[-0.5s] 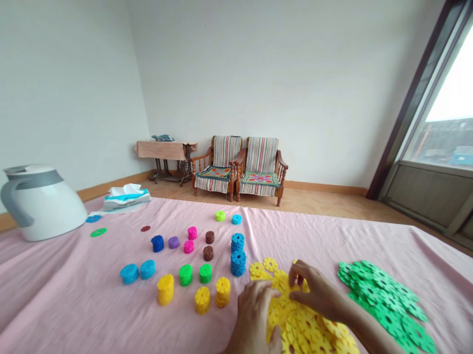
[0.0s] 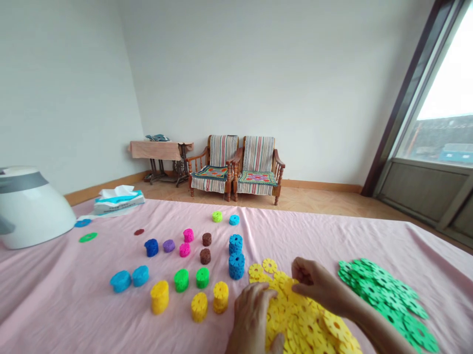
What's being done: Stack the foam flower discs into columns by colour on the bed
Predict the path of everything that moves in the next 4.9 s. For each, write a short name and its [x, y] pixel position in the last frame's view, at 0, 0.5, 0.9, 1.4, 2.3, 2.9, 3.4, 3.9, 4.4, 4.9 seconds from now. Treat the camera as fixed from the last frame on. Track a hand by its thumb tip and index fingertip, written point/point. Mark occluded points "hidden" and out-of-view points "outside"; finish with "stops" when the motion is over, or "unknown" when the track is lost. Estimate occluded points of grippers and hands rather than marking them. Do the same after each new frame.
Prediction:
yellow flower disc: [293, 285] [263, 248] [265, 250] hidden hidden hidden hidden hidden hidden hidden
yellow flower disc: [270, 265] [270, 265] [270, 265] [266, 248] [264, 249] [264, 249] hidden hidden hidden hidden
yellow flower disc: hidden hidden hidden hidden [299, 265] [293, 261] [265, 247] stops
left hand: [274, 341]/[276, 297] [282, 335]/[277, 301] [277, 332]/[276, 300] [281, 344]/[277, 300] [281, 340]/[278, 303] [282, 338]/[278, 303] [264, 324]/[278, 302] [276, 330]/[279, 304] [271, 327]/[279, 305] [279, 331]/[280, 304]
right hand: [296, 287]/[298, 281] [268, 245]/[268, 244] [271, 257]/[272, 256] [272, 248]/[272, 251] [286, 252]/[286, 254] [293, 263]/[296, 257] [267, 243]/[269, 247] [264, 256]/[256, 243] [265, 254]/[256, 249] [293, 290]/[287, 276]

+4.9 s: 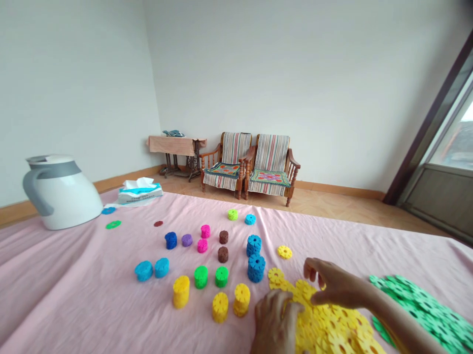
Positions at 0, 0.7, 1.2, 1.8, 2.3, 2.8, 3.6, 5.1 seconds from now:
yellow flower disc: hidden [297, 253] [285, 251] [285, 251] [285, 251] hidden hidden hidden
yellow flower disc: hidden hidden hidden [304, 288] [307, 284] [285, 250] stops
left hand: [305, 343]/[304, 314] [297, 340]/[302, 312] [292, 336]/[302, 313] [295, 335]/[303, 313] [296, 337]/[303, 314] [296, 339]/[302, 312] [295, 336]/[303, 313] [307, 352]/[303, 314]
right hand: [319, 300]/[311, 284] [295, 249]/[303, 253] [287, 247]/[292, 249] [307, 277]/[306, 272] [309, 284]/[315, 280] [287, 245]/[293, 249] [293, 258]/[279, 240] [329, 290]/[326, 280]

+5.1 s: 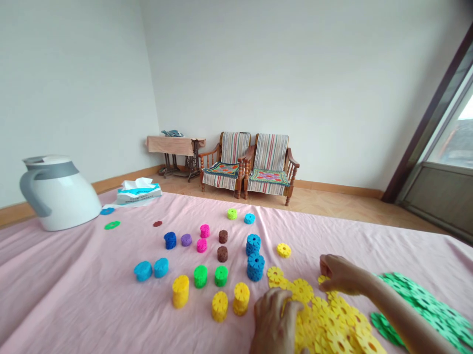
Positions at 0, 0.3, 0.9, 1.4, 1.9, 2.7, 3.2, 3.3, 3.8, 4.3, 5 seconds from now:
yellow flower disc: [325, 282] [309, 259] [284, 248] [283, 249] [283, 249] [283, 249] [283, 249] [283, 249] hidden hidden hidden
yellow flower disc: hidden hidden hidden hidden [301, 290] [301, 290] [303, 280] [298, 264] [284, 249] stops
left hand: [305, 349]/[302, 312] [301, 342]/[302, 312] [292, 335]/[302, 312] [296, 338]/[302, 311] [292, 338]/[302, 312] outside/[304, 311] outside/[303, 310] outside/[304, 311] [301, 345]/[302, 311] [307, 353]/[303, 311] [305, 353]/[304, 312]
right hand: [328, 288]/[325, 278] [307, 258]/[309, 262] [288, 245]/[288, 248] [278, 253]/[280, 240] [282, 255]/[280, 239] [306, 291]/[297, 280] [305, 278]/[306, 276] [300, 261]/[304, 262] [287, 244]/[289, 247] [285, 255]/[282, 238] [277, 274]/[276, 267]

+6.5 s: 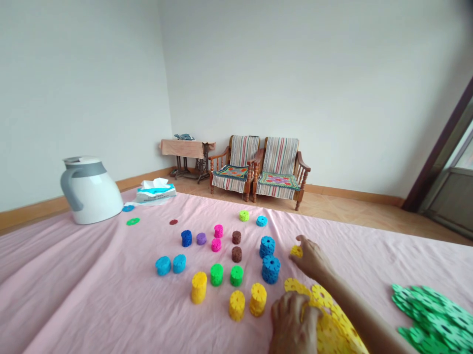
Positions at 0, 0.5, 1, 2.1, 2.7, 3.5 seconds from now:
yellow flower disc: [321, 296] [321, 296] [318, 280] [298, 252] stops
left hand: [317, 342]/[323, 318] outside/[323, 318] outside/[324, 320] [316, 338]/[322, 319] [312, 336]/[323, 320] [316, 338]/[323, 319]
right hand: [292, 255]/[295, 240] [315, 273]/[317, 272] [317, 277]/[321, 276] [299, 264]/[290, 237] [299, 266]/[288, 254] [305, 261]/[299, 242]

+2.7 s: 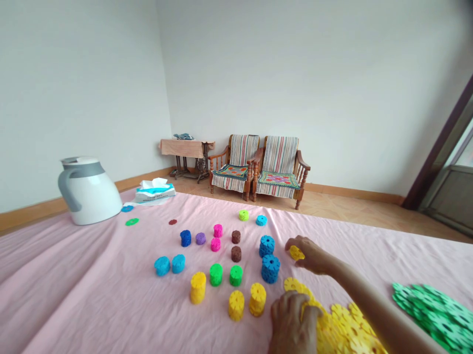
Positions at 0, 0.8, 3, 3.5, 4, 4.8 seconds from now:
right hand: [299, 265]/[287, 253] [304, 260]/[298, 241] [307, 268]/[302, 248] [311, 266]/[305, 248] [300, 291]/[295, 281] [319, 269]/[316, 266]

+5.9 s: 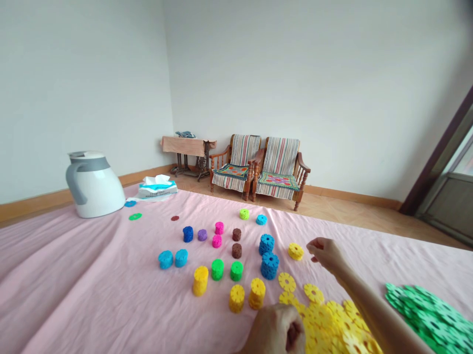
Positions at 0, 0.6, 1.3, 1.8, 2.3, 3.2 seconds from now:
yellow flower disc: [313, 293] [306, 266] [295, 247] stops
right hand: [308, 248]/[309, 253] [307, 266]/[312, 267] [300, 240]/[304, 244] [291, 250]/[295, 248] [305, 261]/[287, 246] [299, 272]/[290, 266]

